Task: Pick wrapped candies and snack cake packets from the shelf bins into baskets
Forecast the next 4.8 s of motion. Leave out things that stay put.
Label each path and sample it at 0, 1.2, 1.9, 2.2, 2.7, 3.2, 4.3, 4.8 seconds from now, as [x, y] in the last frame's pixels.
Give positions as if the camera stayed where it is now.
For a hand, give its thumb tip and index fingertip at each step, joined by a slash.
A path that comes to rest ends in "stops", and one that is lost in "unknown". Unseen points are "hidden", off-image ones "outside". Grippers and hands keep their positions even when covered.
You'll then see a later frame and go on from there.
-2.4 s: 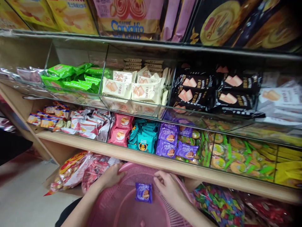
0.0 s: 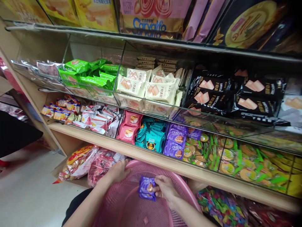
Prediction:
purple snack packet: [193, 133] [193, 133] [198, 134] [198, 135] [207, 141] [155, 204] [154, 188] [152, 186]
right hand: [154, 177]/[155, 178] [194, 129]/[195, 131] [196, 133]/[199, 135] [195, 135]/[199, 135] [206, 144]/[210, 143] [158, 198]/[157, 204] [156, 189]/[158, 190] [150, 185]/[154, 190]

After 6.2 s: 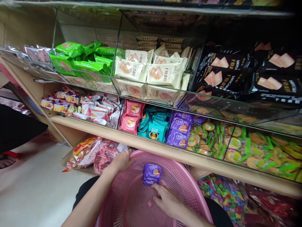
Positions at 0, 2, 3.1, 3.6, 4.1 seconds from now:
purple snack packet: [199, 120] [198, 118] [201, 129] [171, 176] [161, 185]
right hand: [157, 197]/[150, 188] [193, 114]/[194, 117] [216, 130]/[217, 135] [180, 171]/[178, 176] [166, 172]/[168, 177]

